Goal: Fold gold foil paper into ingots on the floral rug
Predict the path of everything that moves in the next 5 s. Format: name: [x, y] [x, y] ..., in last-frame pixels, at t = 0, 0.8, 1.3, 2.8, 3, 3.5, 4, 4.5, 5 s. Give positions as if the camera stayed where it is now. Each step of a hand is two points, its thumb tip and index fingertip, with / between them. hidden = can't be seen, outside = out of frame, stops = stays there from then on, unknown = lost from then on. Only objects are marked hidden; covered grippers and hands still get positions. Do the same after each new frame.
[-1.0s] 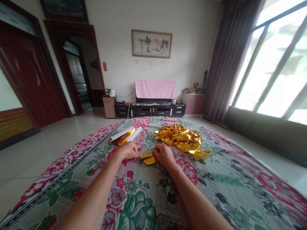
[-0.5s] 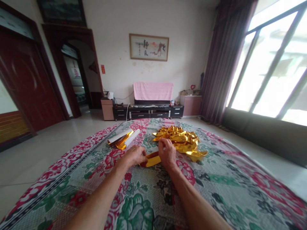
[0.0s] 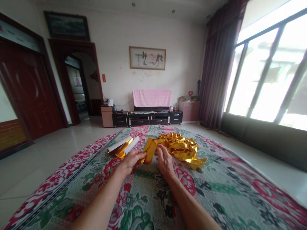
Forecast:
gold foil sheet with white back: [150, 151] [154, 155] [157, 157] [148, 166] [147, 168] [148, 172] [153, 168] [152, 168] [148, 168]
left hand: [147, 154]/[144, 156] [152, 156]/[150, 159] [155, 161]/[152, 162] [149, 165]/[148, 151] [147, 165]/[148, 155] [148, 164]/[153, 156] [148, 167]/[153, 163] [149, 168]/[151, 169] [144, 163]/[149, 161]
right hand: [159, 149]/[156, 146] [159, 149]/[150, 153] [157, 153]/[154, 150] [152, 161]/[148, 161] [151, 163]/[148, 164] [153, 163]/[148, 162] [161, 154]/[159, 151] [157, 154]/[153, 152] [153, 160]/[150, 159]

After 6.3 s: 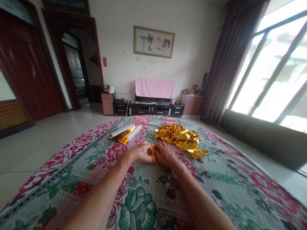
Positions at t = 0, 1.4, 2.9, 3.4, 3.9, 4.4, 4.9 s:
gold foil sheet with white back: [153, 155] [151, 155] [147, 154] [148, 154] [148, 154] stops
left hand: [153, 163]/[152, 154] [152, 160]/[151, 155] [146, 144]/[149, 144] [147, 146]/[151, 147] [147, 146]/[152, 148] stops

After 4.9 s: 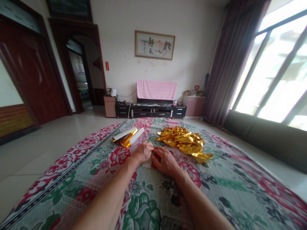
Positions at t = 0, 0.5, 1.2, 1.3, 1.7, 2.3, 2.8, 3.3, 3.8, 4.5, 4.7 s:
right hand: [154, 158]/[153, 156] [153, 162]/[152, 156] [153, 164]/[151, 155] stops

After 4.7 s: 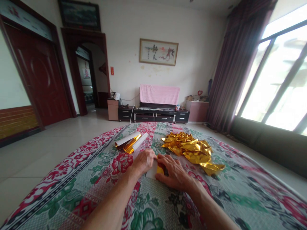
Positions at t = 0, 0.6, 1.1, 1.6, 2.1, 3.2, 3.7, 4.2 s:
left hand: [154, 157]/[159, 160] [152, 161]/[157, 162] [152, 162]/[158, 161] [150, 160]/[157, 161] [146, 161]/[152, 161] [157, 161]/[160, 154] [159, 162]/[158, 165] [160, 162]/[159, 164]
right hand: [158, 176]/[156, 164] [158, 176]/[156, 160] [158, 176]/[155, 160] [158, 176]/[155, 162] [158, 176]/[157, 163] [158, 176]/[156, 162] [162, 170]/[159, 159] [156, 154]/[162, 154]

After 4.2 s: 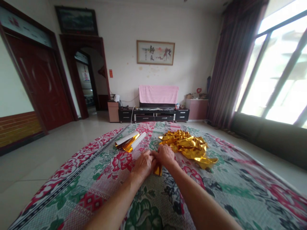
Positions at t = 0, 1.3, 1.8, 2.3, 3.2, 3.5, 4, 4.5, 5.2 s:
gold foil sheet with white back: [157, 167] [153, 167] [150, 166] [154, 167] [157, 167] [157, 165] [158, 164] [158, 164] [157, 166]
left hand: [157, 158]/[156, 161] [149, 159]/[154, 161] [141, 170]/[148, 167] [149, 168]/[151, 170] [155, 172]/[157, 165] [154, 170]/[158, 165] [156, 171]/[159, 167] [156, 172]/[159, 166] [156, 172]/[158, 164]
right hand: [154, 151]/[159, 151] [158, 161]/[153, 159] [154, 166]/[154, 163] [155, 164]/[153, 162] [161, 165]/[155, 154] [161, 165]/[155, 153] [168, 168]/[158, 165] [169, 176]/[158, 177] [162, 155]/[155, 153]

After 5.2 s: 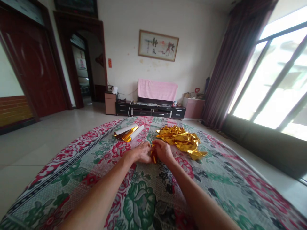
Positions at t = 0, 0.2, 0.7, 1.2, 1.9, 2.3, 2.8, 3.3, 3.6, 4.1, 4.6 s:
gold foil sheet with white back: [153, 155] [153, 156] [147, 155] [147, 154] [146, 155] [146, 155] [146, 155] [147, 154] [147, 155] [148, 155] [151, 152]
left hand: [152, 160]/[155, 154] [149, 157]/[155, 154] [136, 152]/[141, 150] [135, 158]/[142, 156] [138, 158]/[143, 157] [141, 155]/[143, 157] [137, 156]/[145, 154] [140, 155]/[146, 156] [140, 157]/[146, 157] [146, 157]/[148, 157] [147, 157]/[147, 157]
right hand: [159, 146]/[152, 144] [156, 149]/[149, 147] [153, 152]/[147, 149] [153, 152]/[149, 143] [150, 155]/[146, 152] [147, 156]/[146, 153] [145, 161]/[145, 152] [146, 158]/[148, 155] [151, 157]/[148, 156] [152, 159]/[148, 157] [151, 160]/[147, 154]

